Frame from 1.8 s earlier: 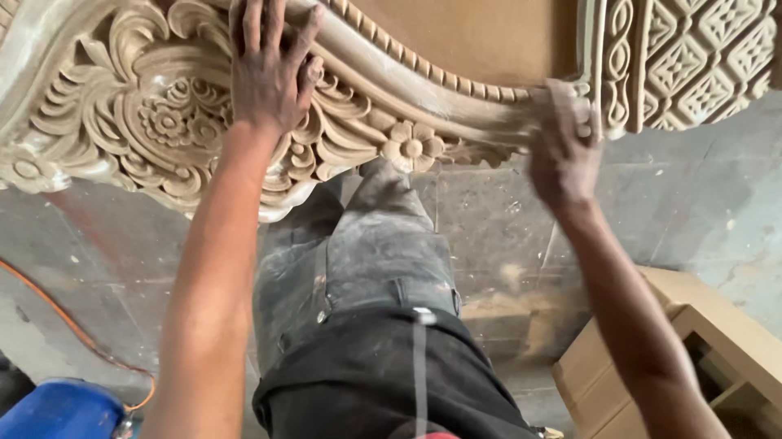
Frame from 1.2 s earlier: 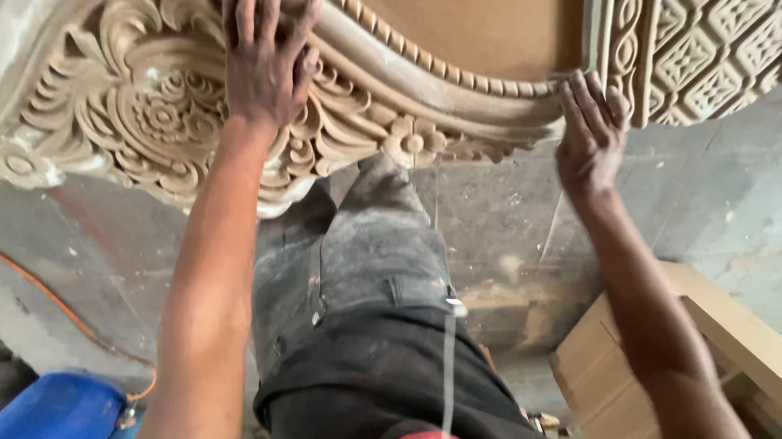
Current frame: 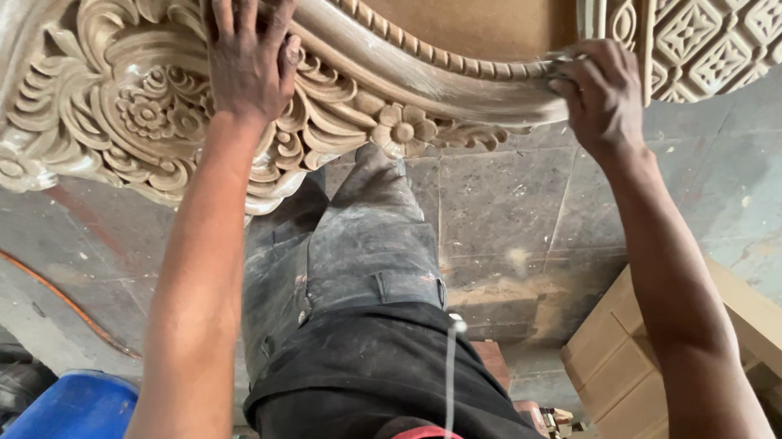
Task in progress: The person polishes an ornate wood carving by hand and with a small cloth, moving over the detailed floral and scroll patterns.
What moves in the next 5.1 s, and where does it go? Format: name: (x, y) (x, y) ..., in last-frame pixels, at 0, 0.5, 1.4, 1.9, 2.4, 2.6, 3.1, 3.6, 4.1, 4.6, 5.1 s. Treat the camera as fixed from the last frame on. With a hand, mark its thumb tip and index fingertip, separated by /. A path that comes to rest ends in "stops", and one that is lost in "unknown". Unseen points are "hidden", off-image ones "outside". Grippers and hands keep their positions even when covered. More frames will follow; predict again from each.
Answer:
small grey-green piece of sandpaper: (557, 63) (569, 64) (629, 35) (634, 19) (530, 81) (541, 83) (571, 89) (525, 54) (558, 58) hidden hidden
left hand: (295, 37)/outside (289, 30)/outside (277, 39)/(272, 2) (277, 39)/outside (274, 40)/outside (273, 38)/outside (274, 39)/outside (268, 40)/outside (264, 42)/outside (266, 34)/outside (205, 20)/outside
right hand: (563, 75)/(574, 75) (578, 71)/(586, 71) (643, 34)/(623, 41) (653, 20)/(651, 3) (535, 81)/(543, 68) (510, 91)/(519, 69) (569, 92)/(578, 71) (542, 58)/(533, 56) (576, 72)/(559, 58) (485, 82)/(471, 61) (323, 48)/outside

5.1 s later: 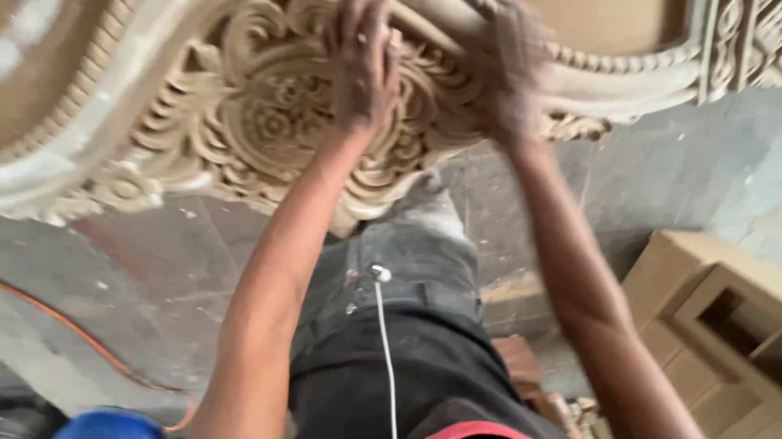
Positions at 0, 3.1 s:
left hand: (395, 29)/outside (202, 60)/(171, 22)
right hand: (489, 50)/outside outside

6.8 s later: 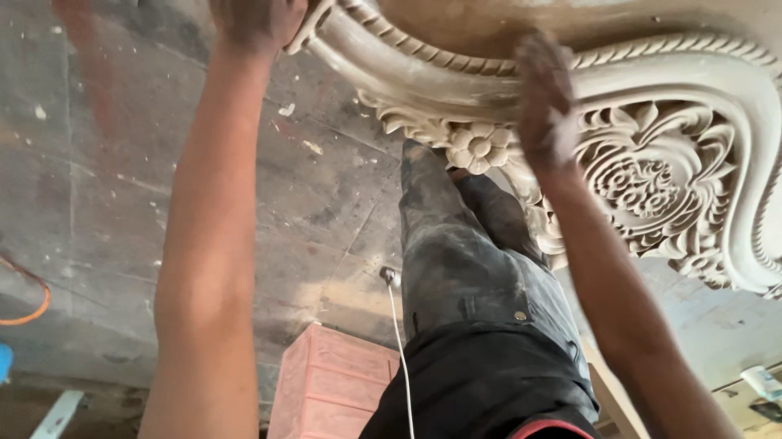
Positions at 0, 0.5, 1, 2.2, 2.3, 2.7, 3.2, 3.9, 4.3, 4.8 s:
small grey-green piece of sandpaper: hidden (355, 17) hidden (671, 262) (660, 268) (617, 268) (593, 288) (606, 265) (630, 260) (609, 277)
right hand: (529, 63)/(512, 38) (361, 71)/(349, 46) (630, 86)/(612, 66) (672, 273)/(694, 266) (665, 278)/(682, 268) (624, 276)/(626, 266) (581, 287)/(580, 282) (608, 268)/(603, 268) (631, 256)/(626, 259) (616, 271)/(617, 271)

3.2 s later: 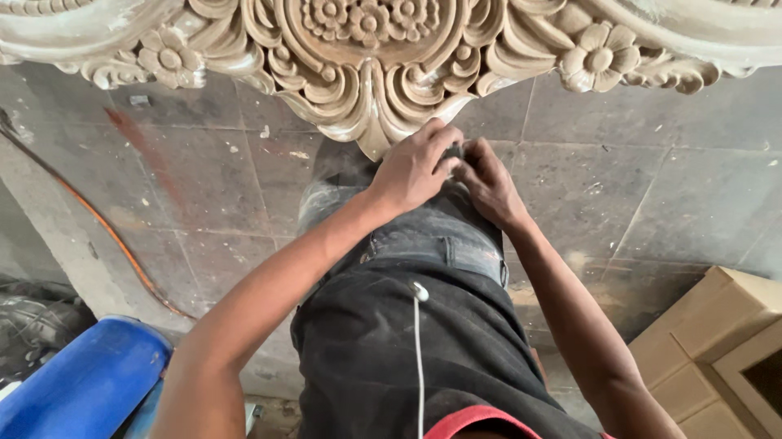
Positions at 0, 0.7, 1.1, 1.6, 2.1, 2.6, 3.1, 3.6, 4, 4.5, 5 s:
small grey-green piece of sandpaper: (455, 155) (490, 121) (505, 97) (487, 133) (552, 91) (548, 113) (570, 118) (558, 65) (561, 79) (560, 73) (565, 62)
left hand: (455, 159)/(454, 141) (454, 131)/(454, 120) (459, 109)/(457, 101) (458, 110)/(458, 101) (455, 110)/(458, 103) (472, 108)/(521, 88) (499, 130)/(535, 117) (469, 144)/(503, 113) (468, 137)/(501, 117) (470, 138)/(496, 114) (469, 137)/(492, 118)
right hand: (457, 163)/(458, 157) (490, 124)/(492, 127) (498, 90)/(501, 98) (492, 121)/(495, 120) (542, 88)/(547, 84) (545, 113)/(553, 101) (569, 116)/(578, 105) (554, 72)/(559, 72) (558, 83)/(563, 81) (556, 87)/(562, 86) (558, 81)/(564, 81)

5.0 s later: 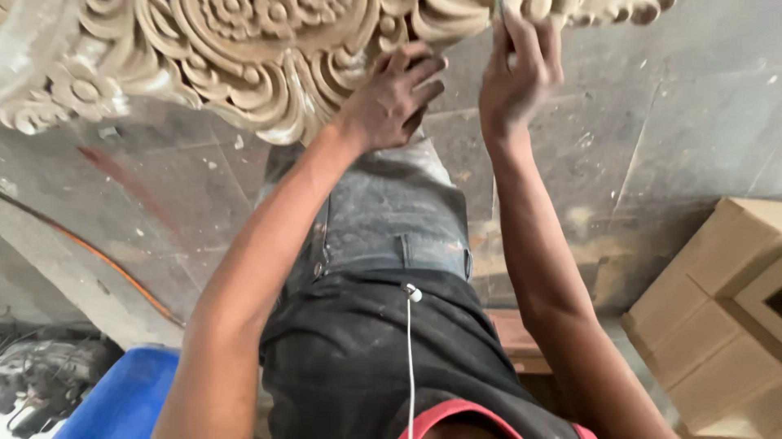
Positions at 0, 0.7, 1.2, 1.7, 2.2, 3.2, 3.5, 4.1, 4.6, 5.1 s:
small grey-green piece of sandpaper: (500, 10) (501, 16) (546, 69) (543, 54) (552, 54) (570, 55) (585, 64) (588, 58) (580, 52) (552, 55)
left hand: (421, 111)/(441, 86) (420, 107)/(438, 85) (435, 98)/(468, 82) (446, 88)/(502, 65) (457, 111)/(492, 75) (452, 85)/(472, 71) (455, 87)/(475, 68) (494, 78)/(509, 58) (496, 74)/(504, 58) (490, 69)/(502, 53)
right hand: (497, 32)/(503, 31) (501, 34)/(506, 26) (548, 68)/(552, 70) (551, 49)/(555, 42) (570, 35)/(571, 31) (586, 40)/(585, 39) (598, 47)/(601, 47) (607, 44)/(603, 47) (602, 38)/(593, 41) (580, 43)/(574, 44)

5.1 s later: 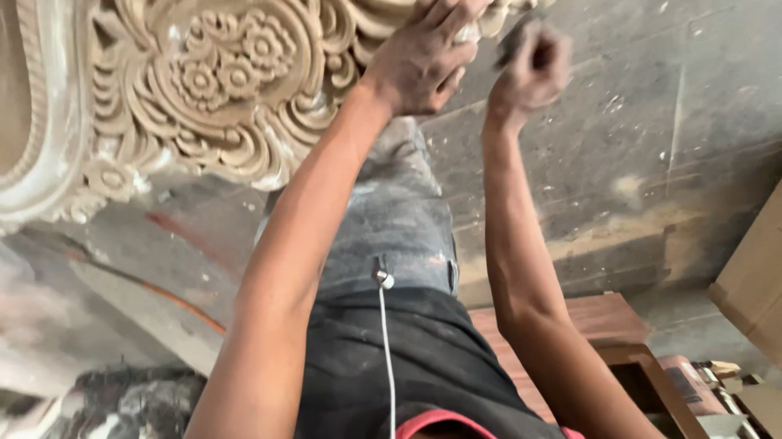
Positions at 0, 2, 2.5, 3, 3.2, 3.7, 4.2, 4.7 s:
small grey-green piece of sandpaper: (516, 40) outside (609, 14) outside outside outside outside outside
right hand: (540, 21)/(536, 23) outside outside/(621, 8) outside outside outside outside outside

